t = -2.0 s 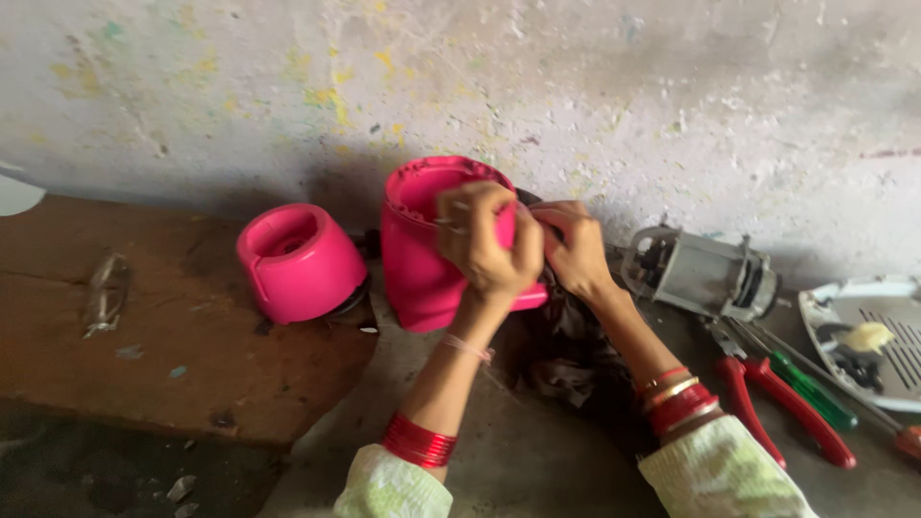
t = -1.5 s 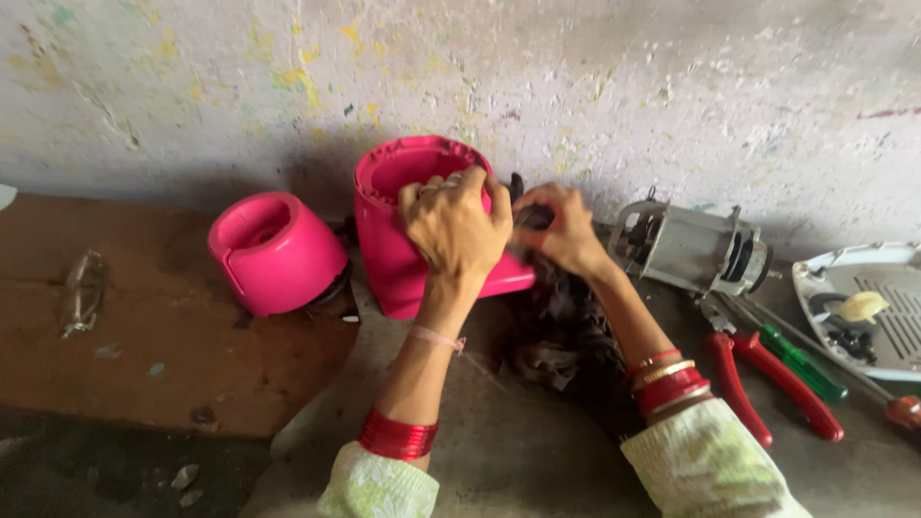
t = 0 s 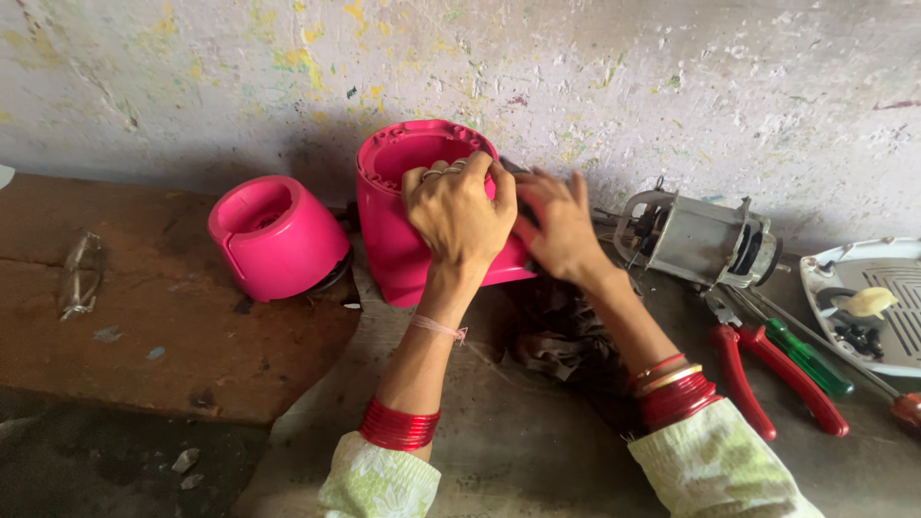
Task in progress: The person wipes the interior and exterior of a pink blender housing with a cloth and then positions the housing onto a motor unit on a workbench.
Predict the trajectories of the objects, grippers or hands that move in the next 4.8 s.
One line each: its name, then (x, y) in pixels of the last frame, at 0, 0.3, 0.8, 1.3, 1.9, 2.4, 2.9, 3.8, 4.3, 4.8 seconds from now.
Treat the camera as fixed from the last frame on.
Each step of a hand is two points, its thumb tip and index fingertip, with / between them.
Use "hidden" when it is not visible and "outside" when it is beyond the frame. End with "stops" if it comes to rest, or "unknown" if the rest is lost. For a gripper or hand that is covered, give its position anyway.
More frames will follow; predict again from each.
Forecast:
dark patterned cloth: (561, 314) (562, 307) (566, 304) (561, 309) (561, 306) (569, 300) (574, 306) (576, 309) (570, 310) (582, 301)
right hand: (510, 221)/(512, 189) (525, 209)/(527, 185) (533, 206)/(546, 173) (527, 212)/(535, 194) (550, 194)/(547, 174) (588, 188)/(580, 162) (570, 209)/(564, 207) (562, 201)/(578, 203) (554, 206)/(569, 199) (588, 224)/(568, 195)

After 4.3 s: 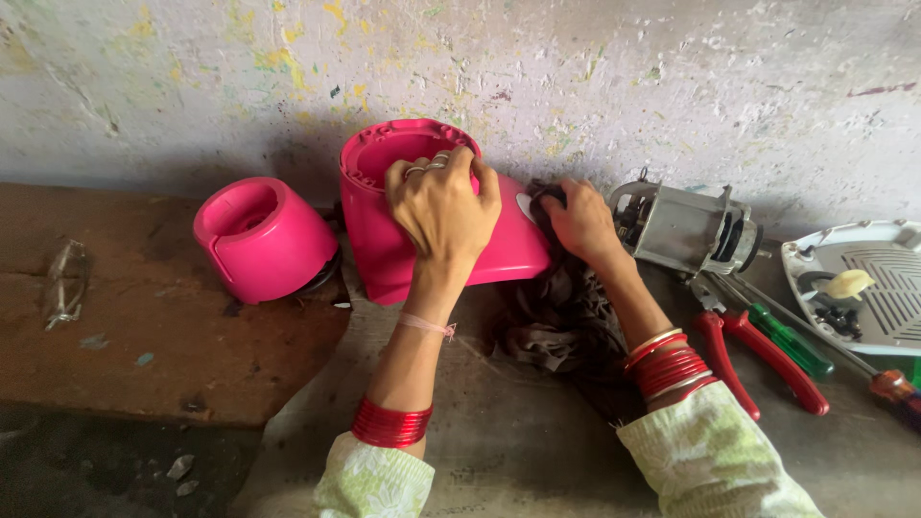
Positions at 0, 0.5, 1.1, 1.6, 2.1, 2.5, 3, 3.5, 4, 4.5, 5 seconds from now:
dark patterned cloth: (561, 302) (572, 293) (567, 302) (567, 301) (568, 301) (558, 300) (550, 298) (552, 306) (581, 298) (551, 304) (572, 301)
right hand: (543, 199)/(557, 192) (576, 216)/(556, 187) (549, 201)/(552, 181) (577, 204)/(568, 185) (556, 209)/(544, 189) (567, 213)/(544, 186) (557, 203)/(540, 180) (535, 204)/(529, 184) (517, 274)/(489, 231) (489, 190)/(497, 181) (539, 282)/(508, 233)

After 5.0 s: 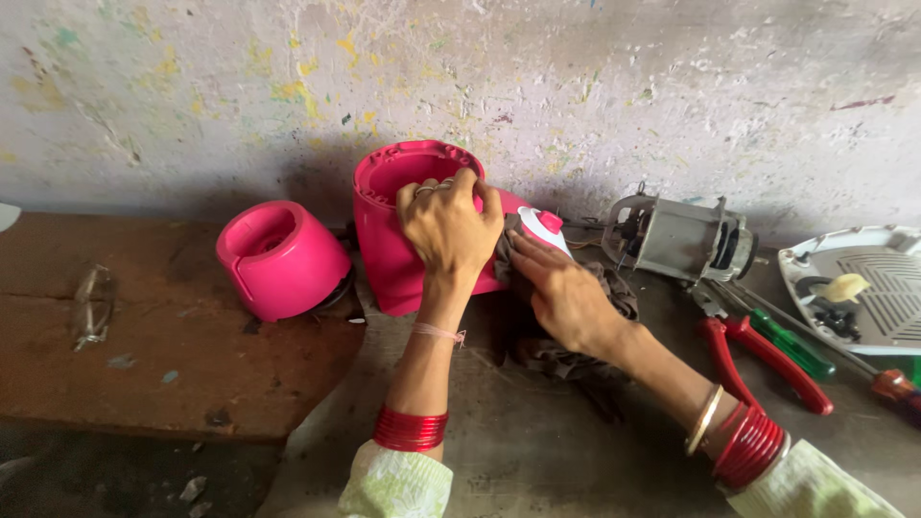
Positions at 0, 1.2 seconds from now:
right hand: (544, 292)/(512, 247) (521, 258)/(499, 218)

